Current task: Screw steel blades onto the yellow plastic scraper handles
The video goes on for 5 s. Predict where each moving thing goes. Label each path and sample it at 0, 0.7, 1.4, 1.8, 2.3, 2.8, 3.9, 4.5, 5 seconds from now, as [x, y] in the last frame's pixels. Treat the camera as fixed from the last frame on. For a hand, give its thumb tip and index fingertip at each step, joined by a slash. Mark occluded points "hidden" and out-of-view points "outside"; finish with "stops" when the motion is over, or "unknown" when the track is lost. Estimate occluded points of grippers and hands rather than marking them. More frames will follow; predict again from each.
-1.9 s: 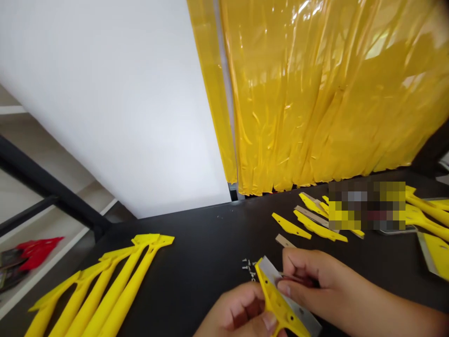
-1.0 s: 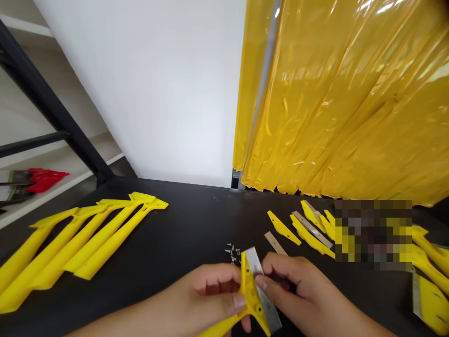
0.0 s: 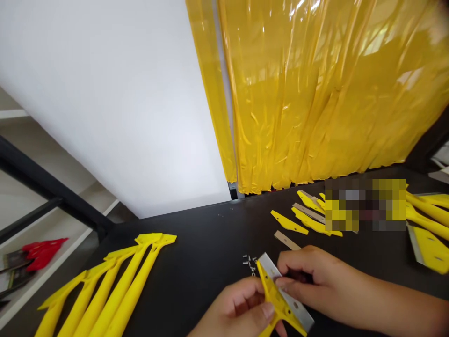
yellow plastic scraper handle: [271, 322] outside outside [247, 335] [246, 336] outside outside stops
steel scraper blade: [288, 292] [291, 299] [297, 327] [266, 281] [267, 282] [268, 284] [270, 287] stops
yellow plastic clamp plate: [288, 223] [288, 223] [288, 223] [288, 223] [293, 226] [296, 228] [298, 236] [301, 237] [300, 231]
small red-handled screwdriver: [295, 280] [298, 284] [301, 310] [303, 266] [305, 237] [306, 236] [310, 239] [312, 238] [307, 234]
left hand: [274, 304]/[284, 302] [286, 302]/[285, 313] [309, 330]/outside [265, 279]/[265, 309] [266, 281]/[267, 309] [267, 282]/[268, 316] [271, 286]/[270, 319] [271, 285]/[270, 318] [271, 286]/[269, 321]
right hand: [274, 283]/[293, 295] [275, 298]/[289, 311] [281, 329]/outside [303, 239]/[278, 225] [300, 231]/[289, 224] [297, 231]/[299, 227] [306, 241]/[306, 235] [303, 243]/[314, 240] [307, 235]/[314, 239]

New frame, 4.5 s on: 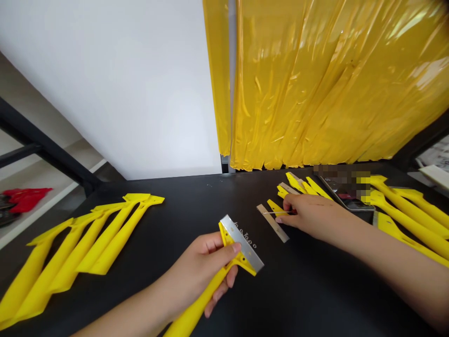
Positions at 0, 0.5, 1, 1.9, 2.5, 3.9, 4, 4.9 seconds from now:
yellow plastic scraper handle: [213, 286] [212, 286] [220, 294] [215, 293] [216, 298] [215, 306] stops
steel scraper blade: [243, 243] [243, 244] [249, 252] [244, 246] [255, 263] [257, 263] stops
yellow plastic clamp plate: [279, 211] [279, 205] [259, 234] [261, 256] [242, 255] [247, 257] stops
small red-handled screwdriver: [288, 213] [285, 209] [272, 235] [269, 232] [272, 245] [261, 244] stops
left hand: [243, 241]/[238, 265] [244, 242]/[237, 267] [249, 253]/[246, 273] [243, 245]/[243, 265] [246, 255]/[248, 270] [254, 260]/[251, 265] [252, 258]/[251, 264] [254, 256]/[250, 268]
right hand: [280, 216]/[290, 215] [285, 209]/[290, 213] [271, 233]/[274, 239] [249, 237]/[261, 251] [247, 250]/[258, 256] [246, 252]/[256, 256] [247, 248]/[256, 257] [244, 253]/[258, 255]

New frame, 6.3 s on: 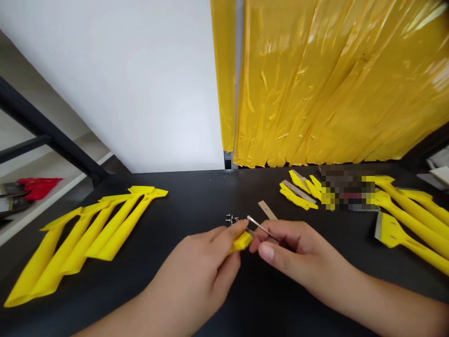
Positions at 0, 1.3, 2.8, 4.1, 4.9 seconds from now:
yellow plastic scraper handle: [235, 246] [210, 276] [213, 276] [202, 263] [203, 256]
steel scraper blade: hidden [228, 216] [229, 214] [216, 203] [216, 203]
yellow plastic clamp plate: [243, 242] [227, 227] [228, 225] [216, 212] [216, 211]
small red-handled screwdriver: [275, 238] [284, 207] [278, 223] [284, 203] [277, 202]
left hand: [237, 251]/[250, 242] [232, 223]/[228, 257] [230, 222]/[232, 247] [221, 214]/[219, 240] [223, 215]/[221, 236]
right hand: [252, 249]/[263, 264] [270, 205]/[255, 204] [257, 224]/[264, 238] [271, 202]/[259, 207] unknown

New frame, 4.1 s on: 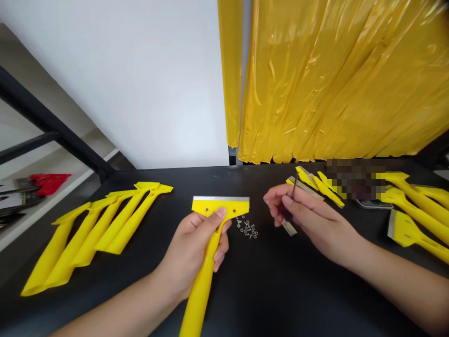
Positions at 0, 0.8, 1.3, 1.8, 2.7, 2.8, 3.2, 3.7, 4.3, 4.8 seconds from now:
yellow plastic scraper handle: [208, 258] [209, 251] [208, 250] [209, 249] [210, 252] [210, 252] [210, 252] [209, 252] [212, 260] [213, 261]
steel scraper blade: [221, 198] [222, 198] [221, 198] [221, 198] [222, 198] [222, 198] [223, 199] [217, 197] [228, 207] [229, 207]
yellow plastic clamp plate: [221, 208] [221, 207] [220, 206] [220, 206] [222, 207] [222, 207] [222, 207] [217, 205] [227, 215] [227, 215]
small red-handled screwdriver: [293, 198] [284, 198] [279, 198] [283, 197] [281, 203] [281, 203] [280, 205] [286, 195] [281, 207] [281, 221]
small steel screw: hidden hidden hidden hidden [249, 224] [249, 224] [250, 225] [247, 203] [237, 215] [238, 217]
left hand: [227, 210]/[225, 235] [228, 210]/[226, 232] [225, 205]/[224, 230] [226, 205]/[225, 229] [226, 206]/[226, 231] [226, 206]/[226, 231] [226, 205]/[226, 229] [225, 205]/[221, 225] [232, 214]/[232, 238] [235, 215]/[230, 242]

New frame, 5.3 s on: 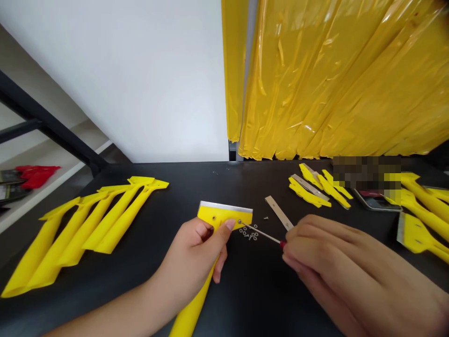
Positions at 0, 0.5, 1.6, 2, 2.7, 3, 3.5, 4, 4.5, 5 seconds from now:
yellow plastic scraper handle: [207, 271] [205, 273] [204, 273] [204, 274] [205, 274] [204, 271] [203, 270] [200, 267] [202, 254] [207, 249]
steel scraper blade: [227, 206] [227, 206] [226, 205] [226, 206] [226, 205] [225, 204] [224, 203] [224, 204] [222, 193] [229, 192]
yellow plastic clamp plate: [225, 216] [226, 215] [225, 214] [225, 215] [225, 215] [224, 213] [222, 212] [222, 212] [220, 201] [228, 201]
small red-handled screwdriver: [283, 244] [284, 235] [280, 230] [280, 231] [279, 234] [278, 234] [275, 227] [279, 236] [313, 225] [289, 231]
small steel screw: [240, 222] [239, 221] [237, 221] [238, 222] [238, 221] [237, 220] [236, 218] [235, 218] [233, 206] [239, 204]
left hand: [235, 221]/[222, 267] [235, 220]/[224, 265] [234, 217]/[222, 262] [236, 218]/[224, 263] [234, 217]/[223, 261] [234, 217]/[222, 258] [233, 216]/[221, 259] [232, 218]/[218, 261] [227, 206]/[224, 223] [223, 204]/[228, 211]
right hand: [299, 260]/[285, 267] [288, 240]/[292, 246] [285, 237]/[291, 240] [283, 244]/[295, 251] [283, 243]/[297, 252] [283, 242]/[296, 254] [283, 235]/[277, 229] [280, 245]/[299, 266] [301, 223]/[303, 223] [273, 227]/[263, 227]

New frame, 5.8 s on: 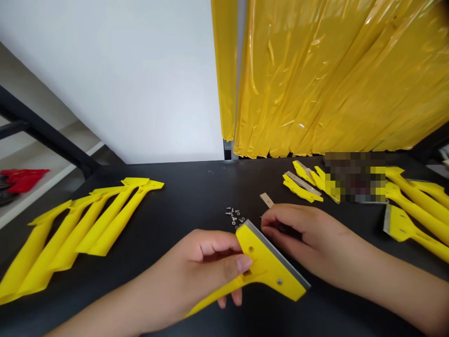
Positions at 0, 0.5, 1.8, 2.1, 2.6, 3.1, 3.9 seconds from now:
yellow plastic scraper handle: [226, 286] [231, 276] [205, 237] [204, 240] stops
steel scraper blade: [278, 254] [273, 241] [227, 185] [227, 187] stops
yellow plastic clamp plate: [270, 265] [265, 254] [225, 196] [226, 197] stops
small red-handled screwdriver: [302, 221] [286, 226] [286, 207] [290, 203] stops
small steel screw: [279, 282] [276, 266] [237, 199] [238, 200] [239, 202] stops
left hand: [257, 256]/[257, 279] [254, 249]/[255, 243] [215, 199]/[215, 202] [215, 198]/[215, 204] stops
right hand: [267, 230]/[265, 238] [263, 233]/[250, 234] [273, 205]/[278, 207] [277, 201]/[280, 202] [277, 195]/[281, 200] [279, 197]/[284, 203] [279, 199]/[281, 201]

